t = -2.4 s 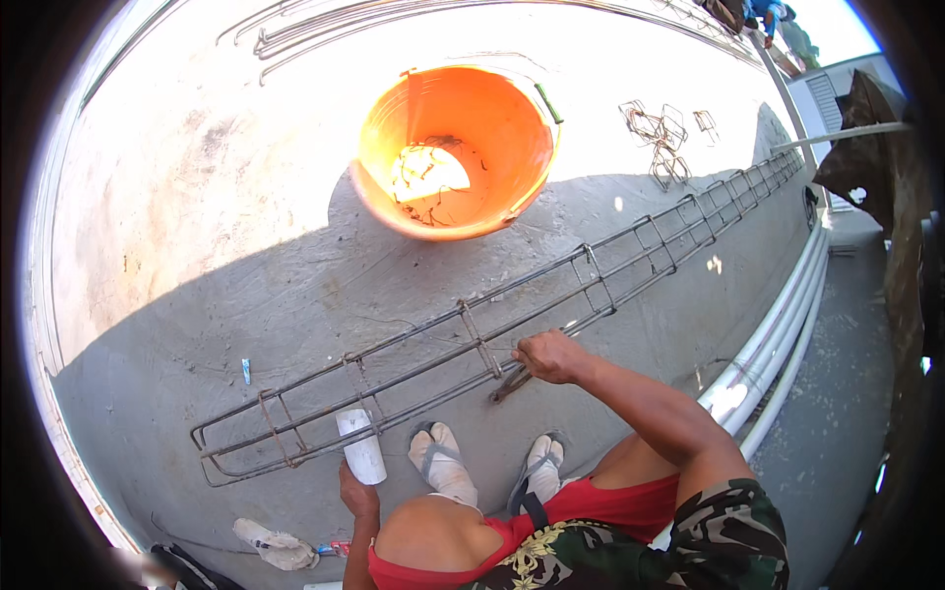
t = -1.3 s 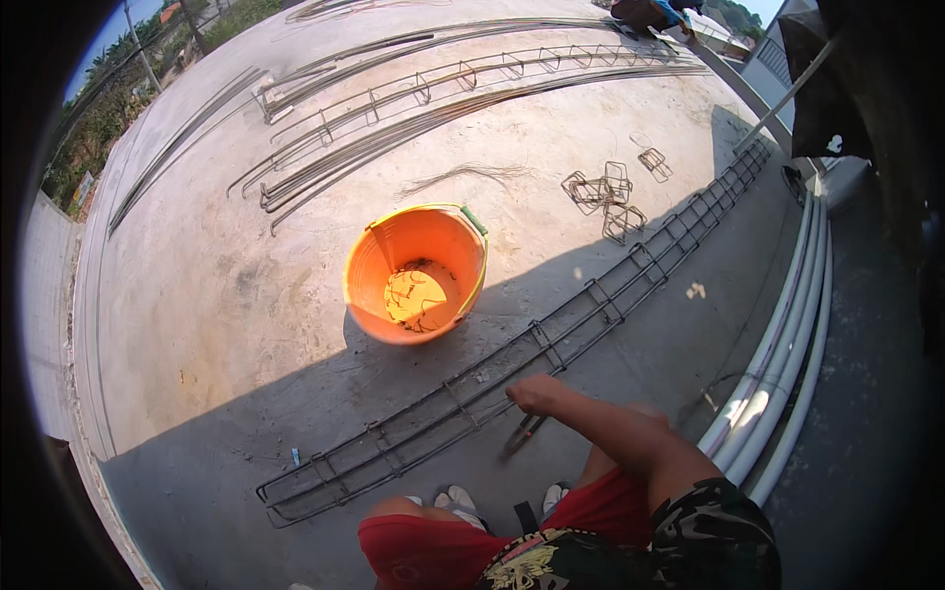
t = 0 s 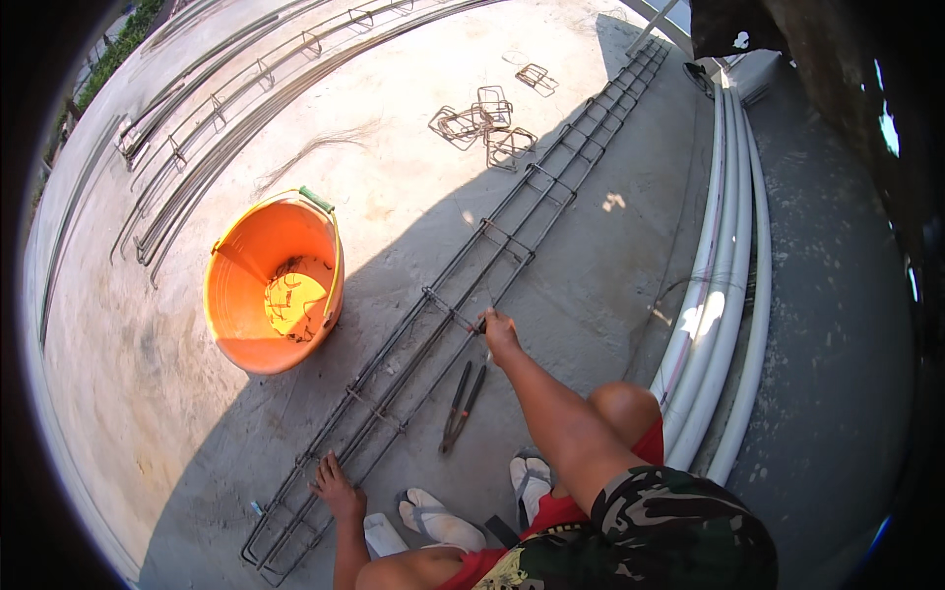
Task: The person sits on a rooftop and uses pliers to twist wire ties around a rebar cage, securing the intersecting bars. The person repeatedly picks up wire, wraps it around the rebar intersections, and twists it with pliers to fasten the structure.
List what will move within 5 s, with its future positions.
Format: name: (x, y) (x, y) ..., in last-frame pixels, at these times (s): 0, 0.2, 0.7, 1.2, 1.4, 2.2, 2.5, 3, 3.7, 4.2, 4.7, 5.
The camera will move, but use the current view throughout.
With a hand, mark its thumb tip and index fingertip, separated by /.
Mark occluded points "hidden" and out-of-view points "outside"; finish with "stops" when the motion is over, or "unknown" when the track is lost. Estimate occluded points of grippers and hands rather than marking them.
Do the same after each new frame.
long tied rebar cage: (472, 283) (477, 283) (488, 290) (468, 276) (460, 275) (456, 282) (469, 275) (438, 302) stops
thin piece of tie wire: hidden hidden hidden hidden hidden hidden hidden (506, 320) (492, 407) (512, 391) (499, 389) (486, 390)
left hand: (351, 492)/(330, 454) (347, 497)/(327, 455) (341, 507)/(338, 471) (304, 475)/(316, 449) (299, 465)/(310, 441) (322, 467)/(308, 438) (324, 464)/(308, 434) (328, 452)/(304, 421) (430, 452)/(433, 455) (440, 468)/(437, 467) (406, 432)/(387, 390) (383, 431)/(365, 393)
right hand: (492, 309)/(481, 319) (490, 301)/(481, 312) (480, 300)/(483, 312) (444, 285)/(442, 301) (436, 278)/(433, 292) (435, 277)/(437, 288) (444, 269)/(444, 276) (564, 324)/(551, 316) (549, 382)/(539, 378) (547, 370)/(543, 365) (524, 363)/(520, 363) (499, 369)/(495, 369)

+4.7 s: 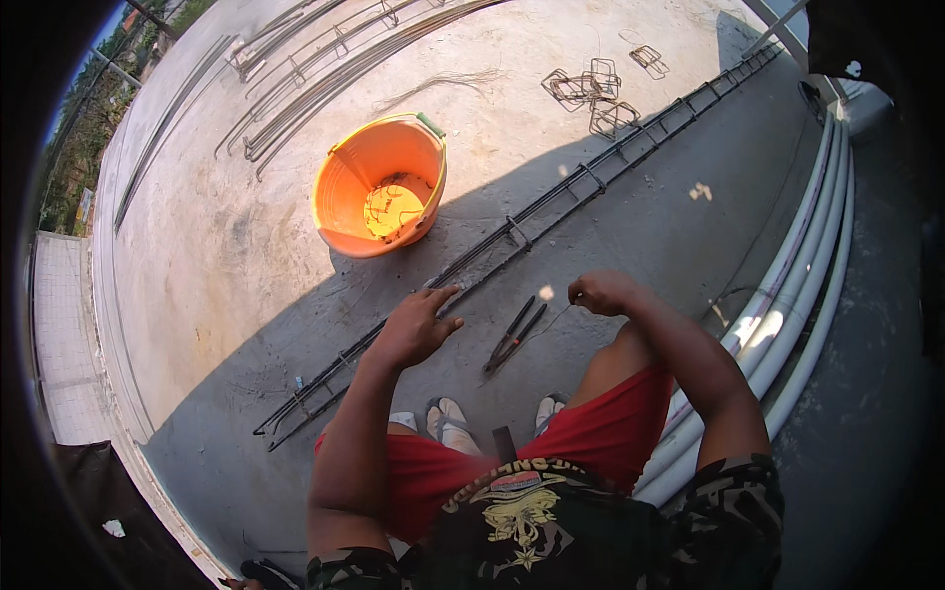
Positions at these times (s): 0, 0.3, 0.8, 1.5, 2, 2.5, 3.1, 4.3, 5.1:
short white PVC pipe piece: (403, 422) (403, 422) (403, 422) (403, 422) (403, 422) (403, 422) (403, 422) (395, 423) (303, 335)
thin piece of tie wire: (549, 324) (538, 322) (519, 319) (494, 315) (476, 314) stops
left hand: (457, 325)/(452, 289) (439, 317)/(433, 286) (442, 314)/(437, 282) (471, 364)/(468, 355) (542, 465)/(535, 464) (490, 514)/(483, 497) (471, 570)/(453, 542) (412, 449)/(398, 432) (306, 378)/(300, 382)
right hand: (577, 304)/(573, 304) (554, 305)/(551, 306) (556, 314)/(551, 318) (519, 319)/(515, 300) (507, 387)/(513, 370) (594, 540)/(597, 517) (570, 576)/(578, 549) (601, 566)/(600, 537) (587, 560)/(589, 531)

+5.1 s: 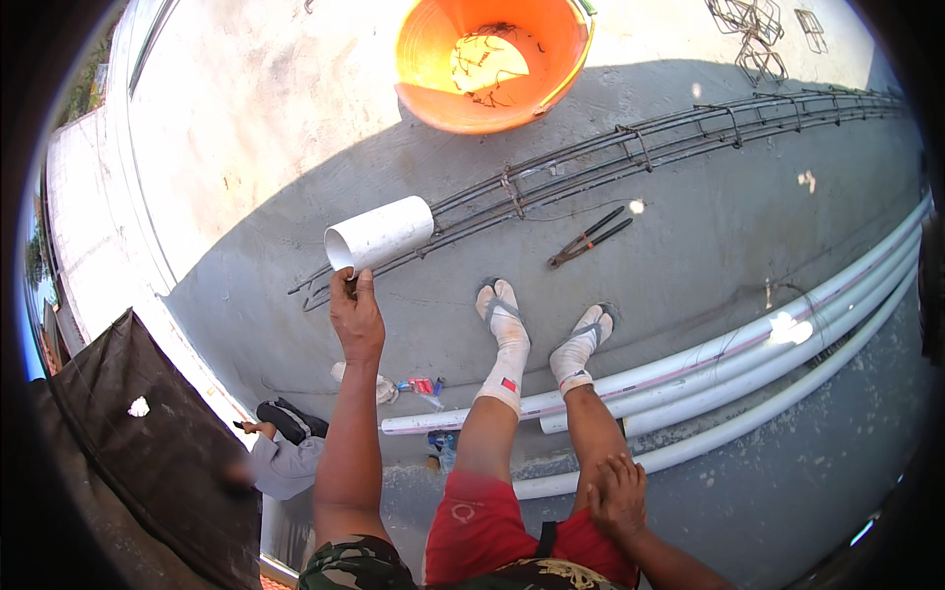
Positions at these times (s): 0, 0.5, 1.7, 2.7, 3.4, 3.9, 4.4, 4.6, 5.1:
short white PVC pipe piece: (380, 236) (413, 143) (421, 140) hidden hidden hidden hidden hidden hidden
orange plastic bucket: (492, 59) (492, 59) (492, 59) (457, 79) (479, 107) (488, 5) stops
left hand: (371, 269)/(362, 269) (430, 170)/(410, 157) (537, 401)/(504, 369) outside outside unknown
right hand: (591, 491)/(602, 467) (589, 493)/(601, 469) (726, 394)/(748, 354) (831, 171)/(829, 168) (865, 78)/(862, 97) unknown

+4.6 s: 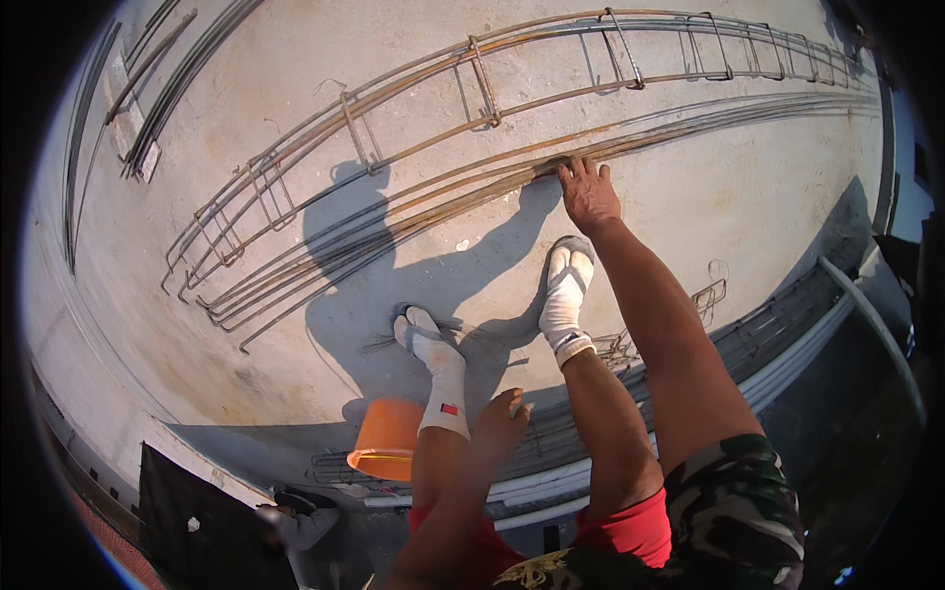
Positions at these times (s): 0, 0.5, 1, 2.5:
bundle of hooked rebar rods: (539, 167) (509, 178) (514, 174) (418, 236)
left hand: (528, 406)/(520, 390) (564, 406)/(557, 384) (570, 403)/(563, 384) (580, 385)/(576, 365)
right hand: (571, 184)/(568, 169) (553, 180)/(553, 171) (546, 166)/(542, 150) (572, 192)/(564, 179)

